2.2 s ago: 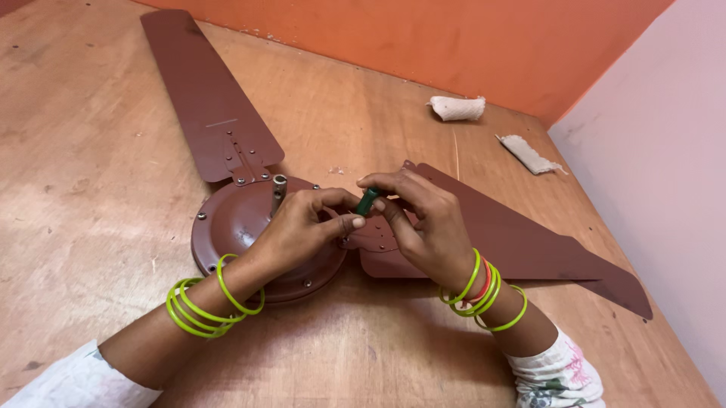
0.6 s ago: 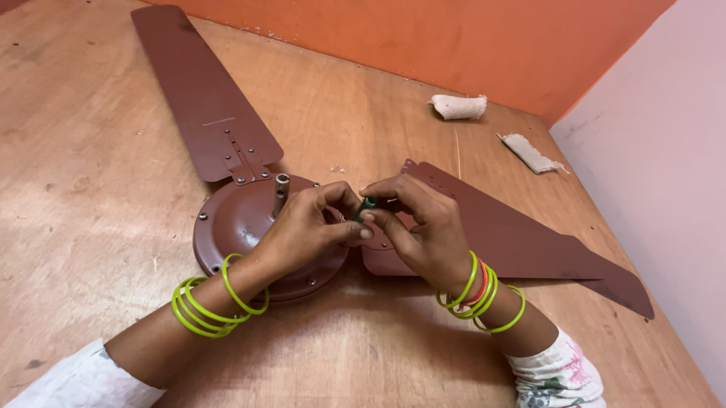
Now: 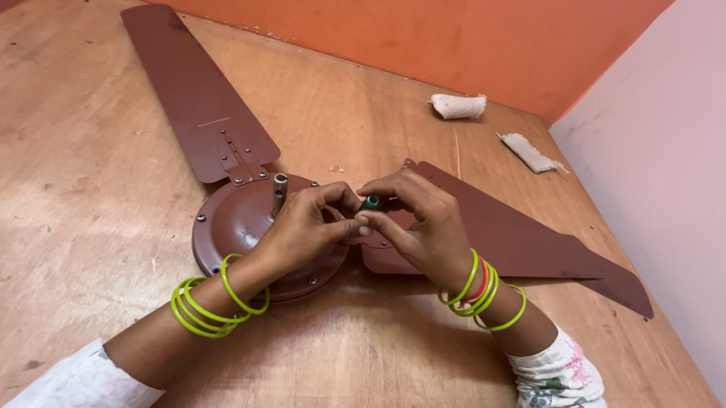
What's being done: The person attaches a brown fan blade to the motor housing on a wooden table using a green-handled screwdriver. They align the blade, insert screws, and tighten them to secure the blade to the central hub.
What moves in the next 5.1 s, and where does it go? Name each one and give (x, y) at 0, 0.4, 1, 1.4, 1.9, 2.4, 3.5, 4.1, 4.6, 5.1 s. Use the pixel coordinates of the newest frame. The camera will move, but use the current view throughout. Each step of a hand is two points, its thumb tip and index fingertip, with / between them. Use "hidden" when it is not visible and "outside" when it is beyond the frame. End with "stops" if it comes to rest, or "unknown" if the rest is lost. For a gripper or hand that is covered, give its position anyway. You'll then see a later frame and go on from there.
green-handled screwdriver: (369, 205) (370, 200) (361, 205) (364, 200) (366, 200) (370, 198) (365, 201) (339, 177) (344, 181) (342, 184)
small metal screw: hidden hidden hidden hidden hidden hidden hidden (350, 236) (375, 217) (398, 198)
left hand: (365, 227)/(358, 221) (360, 221)/(362, 212) (364, 224)/(353, 218) (359, 218)/(352, 215) (362, 218)/(353, 214) (362, 219)/(356, 210) (366, 220)/(354, 215) (350, 191)/(342, 198) (353, 196)/(346, 201) (351, 201)/(344, 205)
right hand: (363, 214)/(365, 188) (371, 208)/(367, 174) (360, 215)/(366, 192) (365, 211)/(365, 183) (365, 214)/(361, 183) (373, 206)/(362, 168) (369, 213)/(364, 169) (356, 236)/(357, 228) (389, 204)/(389, 180) (402, 256)/(380, 226)

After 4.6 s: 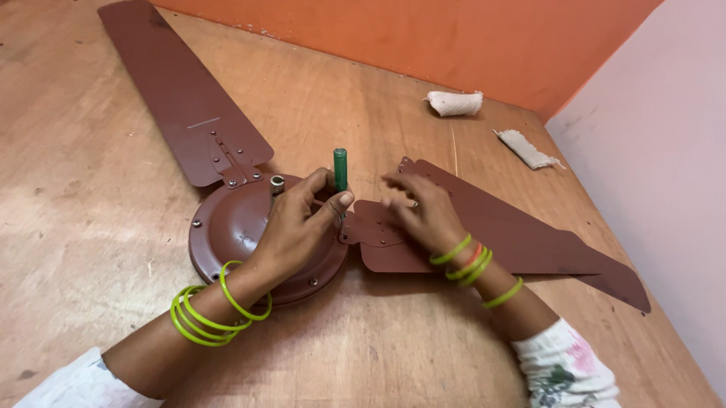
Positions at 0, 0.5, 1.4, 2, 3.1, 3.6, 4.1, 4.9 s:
green-handled screwdriver: (340, 177) (339, 179) (346, 187) (346, 186) (346, 187) (347, 187) (349, 187) (354, 185)
brown fan blade: (482, 241) (479, 241) (520, 224) (519, 224) (518, 224) (517, 223) (528, 214) (528, 214)
small metal screw: (374, 211) (400, 191) stops
left hand: (350, 192)/(343, 197) (348, 196)/(341, 201) (352, 204)/(344, 205) (353, 205)/(342, 208) (353, 206)/(342, 211) (352, 206)/(340, 212) (354, 206)/(342, 209) (355, 205)/(352, 198)
right hand: (386, 199)/(386, 175) (400, 251)/(378, 222) (461, 212)/(441, 183) (456, 210)/(437, 185) (434, 216)/(437, 187) (434, 214)/(436, 187) (434, 209)/(438, 179) (312, 180)/(293, 177)

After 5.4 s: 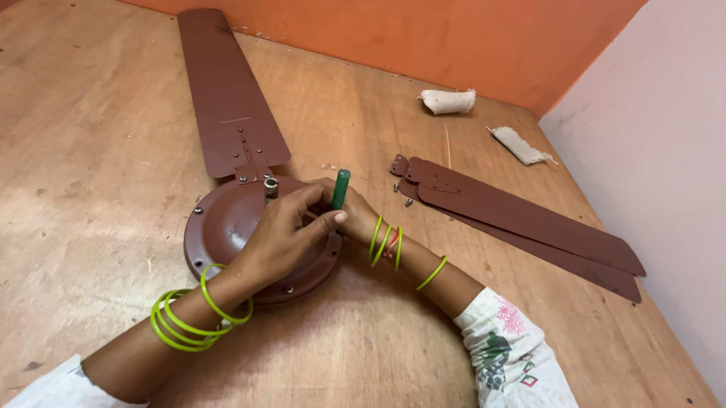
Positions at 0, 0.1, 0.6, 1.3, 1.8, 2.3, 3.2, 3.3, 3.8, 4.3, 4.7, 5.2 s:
green-handled screwdriver: (339, 195) (339, 198) (347, 228) (316, 227) (306, 289) (262, 273) (371, 203) (374, 204) (365, 207) stops
brown fan motor housing with attached blade: (252, 232) (251, 234) (257, 244) (252, 234) (250, 244) (258, 240) (271, 228) stops
rolled white cloth: (448, 102) (448, 102) (448, 102) (481, 103) (477, 103) (463, 117) stops
left hand: (343, 215)/(338, 204) (341, 217)/(339, 205) (346, 250)/(340, 239) (317, 248)/(297, 249) (306, 300)/(305, 286) (278, 292)/(275, 269) (370, 222)/(362, 207) (373, 221)/(363, 210) (360, 221)/(355, 214) (358, 220)/(353, 215) (356, 221)/(352, 217) (363, 225)/(355, 218)
right hand: (311, 207)/(301, 193) (315, 204)/(303, 194) (330, 225)/(327, 215) (385, 217)/(379, 179) (389, 193)/(370, 167) (414, 249)/(392, 218) (430, 267)/(402, 228) (429, 268)/(402, 228) (423, 267)/(400, 228) stops

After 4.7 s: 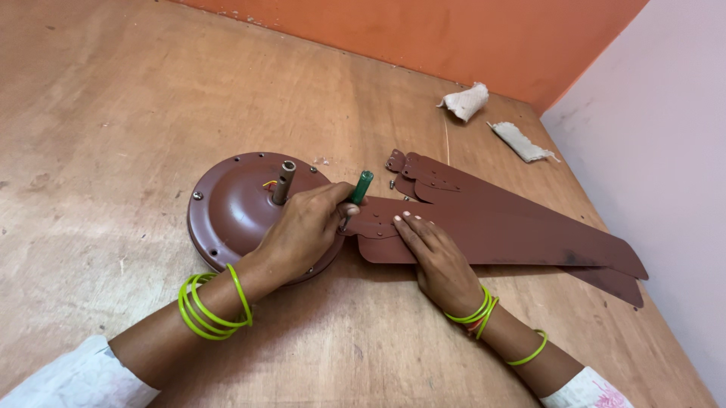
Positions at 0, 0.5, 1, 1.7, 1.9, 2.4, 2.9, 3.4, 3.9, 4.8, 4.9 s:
left hand: (354, 206)/(349, 202) (360, 210)/(352, 203) (363, 211)/(356, 202) (363, 209)/(356, 201) (362, 211)/(356, 203) (362, 208)/(365, 197) (363, 209)/(353, 201) (359, 206)/(357, 195) stops
right hand: (422, 259)/(398, 217) (421, 261)/(397, 217) (418, 260)/(397, 217) (412, 258)/(403, 190) (407, 179)/(383, 144) (396, 136)/(372, 170) (390, 133)/(385, 175) (361, 143)/(352, 168) (373, 187)/(378, 178) (360, 190)/(383, 176) (361, 182)/(376, 174)

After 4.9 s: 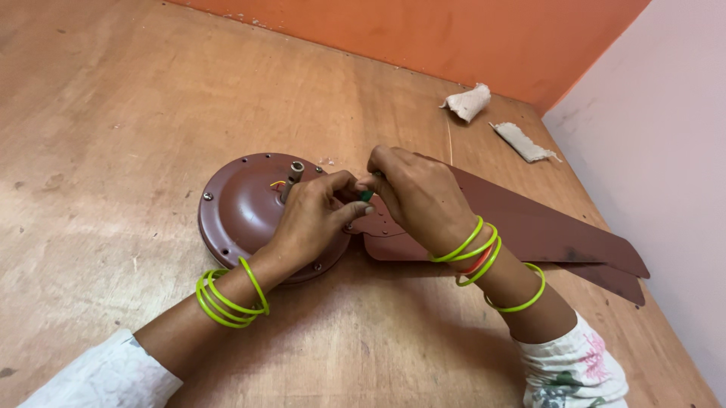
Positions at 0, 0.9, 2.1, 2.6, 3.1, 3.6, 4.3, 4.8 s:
right hand: (365, 180)/(380, 172) (371, 175)/(385, 170) (396, 184)/(374, 179) (381, 181)/(381, 173) (375, 176)/(388, 169) (371, 184)/(383, 164) (385, 182)/(371, 178) (377, 191)/(366, 169)

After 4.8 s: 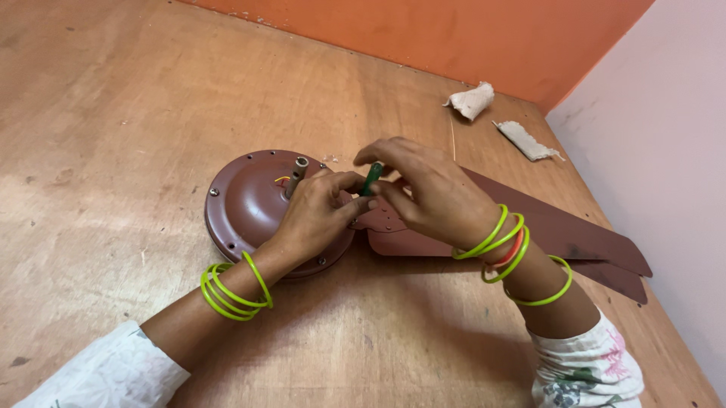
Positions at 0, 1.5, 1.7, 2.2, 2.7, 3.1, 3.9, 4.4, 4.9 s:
green-handled screwdriver: (371, 181) (375, 174) (374, 180) (368, 176) (356, 163) (350, 161) (367, 179) (383, 165) (381, 165)
left hand: (374, 202)/(368, 189) (372, 197)/(365, 187) (373, 197)/(367, 184) (374, 195)/(361, 184) (363, 176)/(357, 180) (358, 172)/(353, 175) (368, 193)/(356, 178) (373, 183)/(372, 171) (374, 186)/(369, 170)
right hand: (380, 187)/(369, 165) (376, 182)/(372, 157) (378, 175)/(375, 163) (373, 193)/(363, 161) (396, 166)/(389, 149) (370, 204)/(361, 187) (367, 193)/(362, 168) (373, 170)/(378, 155) (377, 169)/(375, 153)

